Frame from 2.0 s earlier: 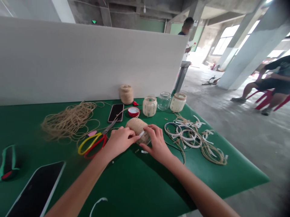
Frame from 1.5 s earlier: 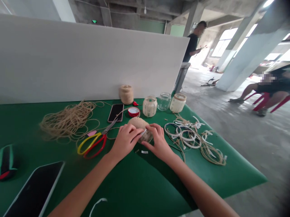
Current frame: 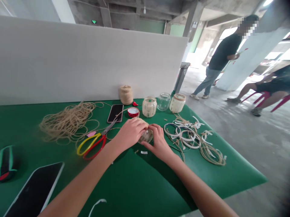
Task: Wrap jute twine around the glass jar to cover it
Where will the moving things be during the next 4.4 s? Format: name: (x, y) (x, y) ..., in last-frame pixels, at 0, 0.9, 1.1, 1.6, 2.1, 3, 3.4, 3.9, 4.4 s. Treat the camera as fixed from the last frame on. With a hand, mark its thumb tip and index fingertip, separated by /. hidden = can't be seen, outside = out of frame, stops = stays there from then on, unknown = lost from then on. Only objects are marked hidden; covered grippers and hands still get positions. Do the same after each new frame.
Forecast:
left hand: (146, 130)/(147, 129) (145, 130)/(145, 132) (143, 130)/(144, 132) (144, 131)/(146, 131) (142, 131)/(141, 134) (145, 131)/(148, 130) (145, 130)/(146, 130) (146, 130)/(147, 131) (144, 131)/(145, 133)

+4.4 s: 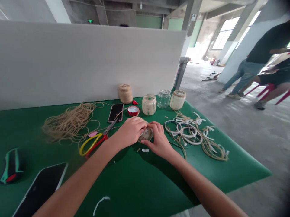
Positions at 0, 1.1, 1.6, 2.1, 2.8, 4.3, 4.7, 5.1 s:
left hand: (144, 129)/(145, 131) (145, 128)/(148, 128) (143, 128)/(144, 131) (141, 129)/(141, 132) (145, 127)/(146, 127) stops
right hand: (143, 141)/(146, 127) (143, 140)/(147, 127) (143, 140)/(147, 126) (143, 141)/(146, 126) (142, 142)/(145, 126) (147, 135)/(150, 123) stops

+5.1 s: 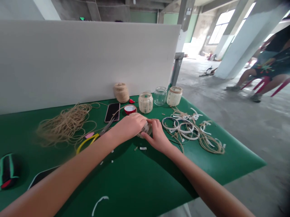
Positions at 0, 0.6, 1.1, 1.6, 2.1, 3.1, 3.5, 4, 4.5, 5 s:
left hand: (142, 126)/(145, 124) (143, 125)/(147, 123) (140, 126)/(146, 122) (140, 126)/(143, 125) (141, 124)/(143, 125) (140, 130)/(144, 127) (139, 131)/(144, 128) (137, 133)/(144, 129) (135, 133)/(143, 129) (138, 126)/(141, 127)

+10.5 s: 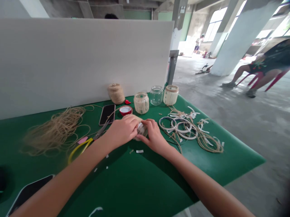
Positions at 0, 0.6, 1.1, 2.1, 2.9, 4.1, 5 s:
glass jar wrapped in jute twine: (135, 128) (135, 127) (134, 127) (130, 130) (129, 132) stops
left hand: (137, 127)/(138, 127) (136, 128)/(134, 130) (135, 131)/(135, 131) (131, 134)/(133, 132) (130, 134)/(134, 129) (135, 128)/(135, 128) (129, 135)/(128, 136)
right hand: (138, 136)/(141, 123) (139, 135)/(141, 122) (138, 136)/(141, 123) (133, 145)/(136, 125) (133, 147)/(135, 127) (134, 145)/(135, 128) (131, 147)/(130, 131)

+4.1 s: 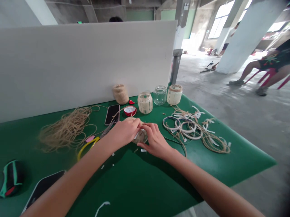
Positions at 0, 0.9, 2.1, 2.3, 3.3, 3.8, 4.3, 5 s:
left hand: (140, 128)/(140, 128) (134, 134)/(133, 136) stops
right hand: (139, 144)/(140, 127) (136, 146)/(135, 131) (135, 145)/(135, 133) stops

